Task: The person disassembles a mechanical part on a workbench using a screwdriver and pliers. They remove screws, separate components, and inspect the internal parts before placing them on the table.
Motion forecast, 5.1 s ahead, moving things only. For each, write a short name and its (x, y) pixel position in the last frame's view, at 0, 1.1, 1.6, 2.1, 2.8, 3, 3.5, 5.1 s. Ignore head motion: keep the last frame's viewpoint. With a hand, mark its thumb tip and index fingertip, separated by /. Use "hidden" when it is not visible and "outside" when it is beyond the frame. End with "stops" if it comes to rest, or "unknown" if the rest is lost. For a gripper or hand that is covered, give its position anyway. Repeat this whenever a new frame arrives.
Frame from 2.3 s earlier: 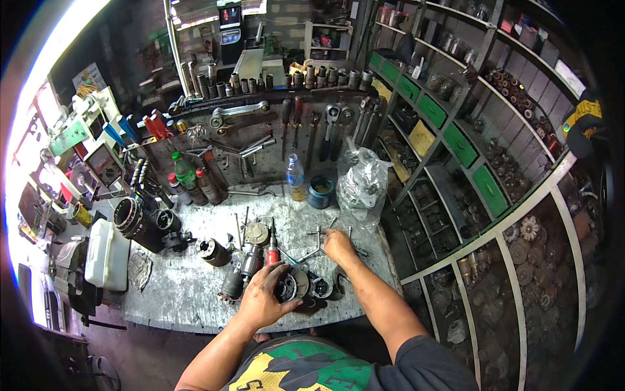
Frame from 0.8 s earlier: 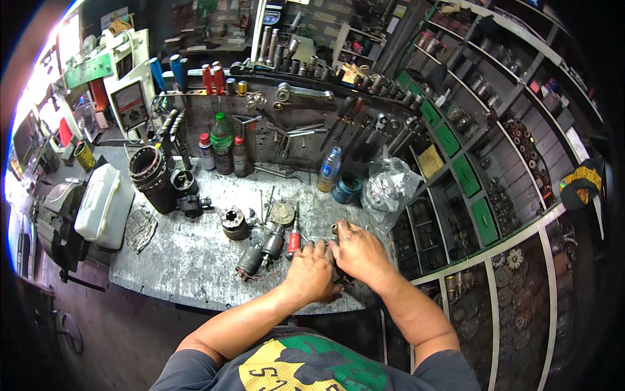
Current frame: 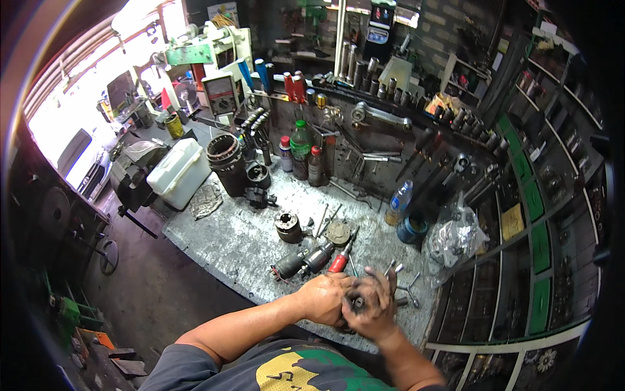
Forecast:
three-way metal socket wrench: (376, 286) (399, 274) (388, 270) (385, 283) (388, 267) (396, 269) (390, 285) (400, 283)
starter motor gear housing: (344, 315) hidden hidden hidden (362, 299) hidden hidden (369, 303)
left hand: (344, 316)/(360, 292) (378, 294)/(370, 283) (374, 289)/(368, 287) stops
right hand: (344, 297)/(355, 293) (385, 264)/(387, 267) (375, 286)/(375, 271) (371, 302)/(371, 280) (403, 240)/(390, 246) (378, 272)/(382, 277) (372, 293)/(380, 283) (397, 276)/(395, 268)

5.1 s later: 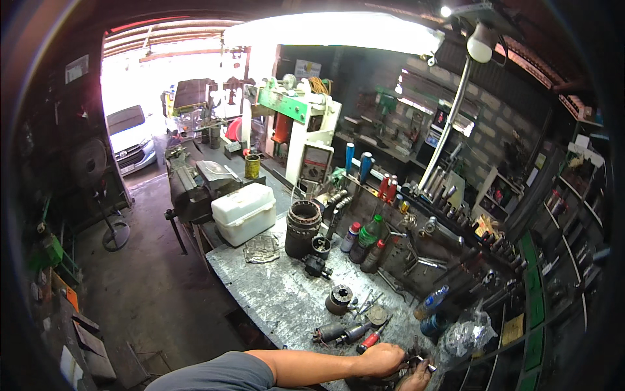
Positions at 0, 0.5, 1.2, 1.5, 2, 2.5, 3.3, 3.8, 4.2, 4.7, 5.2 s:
three-way metal socket wrench: (421, 363) (411, 355) (423, 355) (420, 352) (421, 360) (411, 356) (411, 357) (403, 350) (402, 358) (403, 343) (419, 355)
starter motor gear housing: (393, 374) (384, 379) (383, 377) (385, 377) (385, 378) (384, 382) (376, 373) (375, 372) (367, 375) (374, 372) (376, 373)
left hand: (401, 366)/(391, 361) (395, 365)/(389, 363) (395, 365)/(387, 363) (397, 366)/(388, 361) (399, 365)/(390, 360) (401, 365)/(389, 362) (394, 365)/(387, 359) (391, 362)/(384, 356) (389, 360)/(388, 356) (393, 361)/(388, 354) (393, 363)/(390, 357)
right hand: (421, 357)/(419, 351) (408, 366)/(414, 358) (430, 349)/(418, 350) (411, 360)/(417, 352) (434, 356)/(424, 355) (412, 366)/(413, 357) (405, 362)/(407, 351) (397, 357)/(401, 349) (398, 356)/(404, 346) (399, 353)/(405, 343) (419, 350)/(413, 344)

